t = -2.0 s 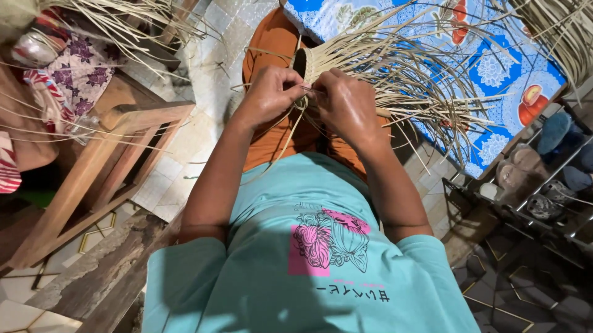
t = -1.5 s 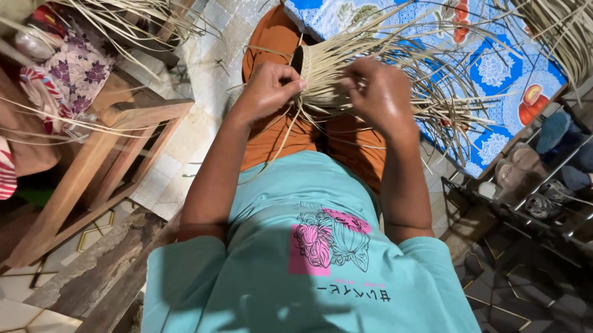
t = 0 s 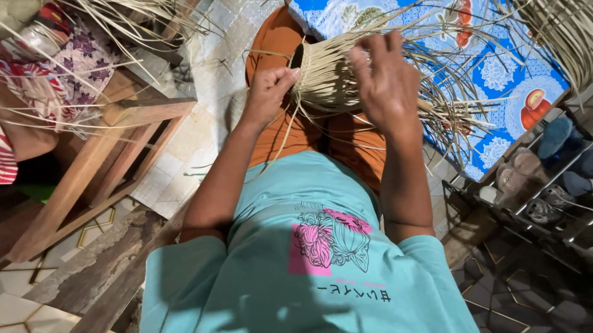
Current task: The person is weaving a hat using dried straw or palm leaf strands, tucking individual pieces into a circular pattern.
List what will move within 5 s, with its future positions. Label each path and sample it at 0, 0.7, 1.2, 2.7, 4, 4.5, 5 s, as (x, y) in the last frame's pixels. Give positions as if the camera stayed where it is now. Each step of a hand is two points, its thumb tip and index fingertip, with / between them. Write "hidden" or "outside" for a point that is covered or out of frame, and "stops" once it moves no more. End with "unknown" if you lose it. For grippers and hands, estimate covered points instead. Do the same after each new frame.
left hand: (296, 74)/(302, 84) (310, 74)/(312, 84) (309, 70)/(308, 86) (296, 75)/(301, 78) (294, 79)/(299, 80) stops
right hand: (351, 52)/(359, 51) (322, 83)/(324, 92) (364, 58)/(361, 57) (332, 86)/(318, 75) (336, 86)/(314, 75) (327, 85)/(313, 78) (322, 85)/(319, 81)

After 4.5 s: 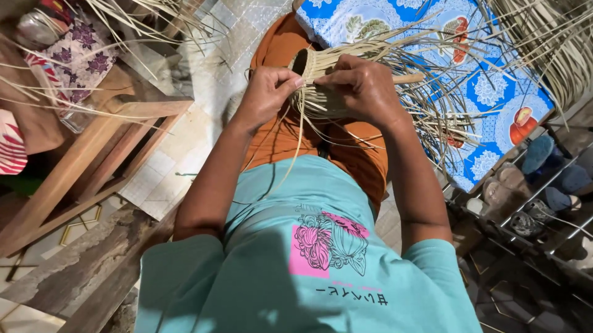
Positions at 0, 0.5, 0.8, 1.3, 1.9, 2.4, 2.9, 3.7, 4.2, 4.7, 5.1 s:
left hand: (301, 84)/(305, 86) (301, 83)/(307, 84) (301, 97)/(308, 80) (301, 94)/(306, 90) (297, 88)/(303, 95) (298, 92)/(298, 89) (307, 90)/(308, 86) (287, 86)/(290, 87) (298, 96)/(299, 95) (295, 100)/(298, 99) (301, 95)/(299, 98)
right hand: (330, 88)/(318, 81) (326, 88)/(323, 84) (326, 85)/(325, 81) (315, 91)/(300, 84) (392, 32)/(389, 34) (325, 77)/(329, 78) (314, 88)/(318, 90) (314, 91)/(313, 80) (303, 93)/(304, 90) (310, 96)/(313, 100) (308, 95)/(311, 97)

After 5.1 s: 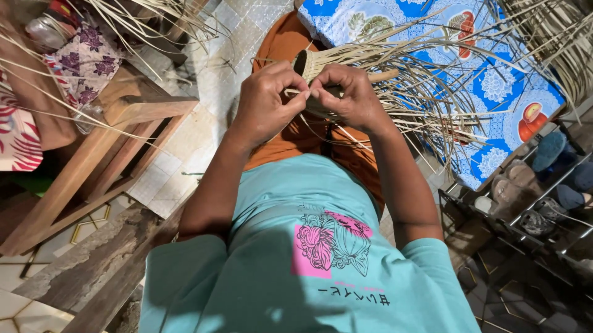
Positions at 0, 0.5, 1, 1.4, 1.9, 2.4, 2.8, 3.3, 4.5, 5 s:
left hand: (305, 93)/(303, 95) (310, 105)/(311, 104) (293, 88)/(293, 86) (296, 92)/(293, 92) (292, 87)/(294, 86) (289, 74)/(289, 73) (291, 80)/(292, 78) (290, 83)/(291, 82) (287, 75)/(284, 80) (281, 76)/(281, 80)
right hand: (312, 92)/(315, 94) (316, 103)/(320, 106) (347, 69)/(348, 69) (333, 74)/(334, 77) (329, 78)/(328, 77) (332, 75)/(331, 70) (329, 80)/(324, 69) (324, 83)/(313, 79) (336, 88)/(306, 79) (334, 86)/(309, 77)

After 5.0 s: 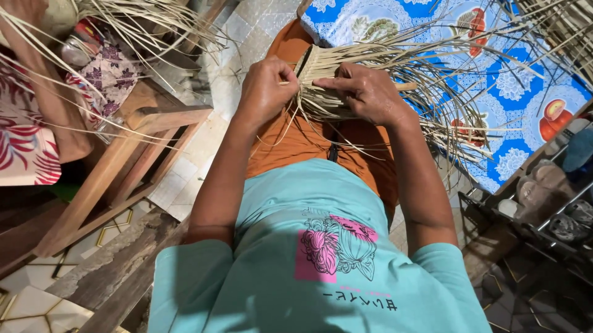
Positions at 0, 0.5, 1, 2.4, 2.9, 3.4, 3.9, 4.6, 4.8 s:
left hand: (291, 84)/(290, 87) (292, 89)/(292, 92) (301, 83)/(297, 85) (305, 91)/(300, 93) (304, 92)/(299, 95) (301, 90)/(298, 79) (294, 88)/(294, 90) (295, 87)/(295, 85) (301, 90)/(300, 89)
right hand: (343, 92)/(317, 84) (342, 89)/(318, 84) (342, 90)/(319, 83) (357, 89)/(358, 82) (334, 87)/(333, 84) (316, 89)/(326, 86) (317, 91)/(325, 85) (322, 89)/(327, 87) (324, 90)/(328, 88)

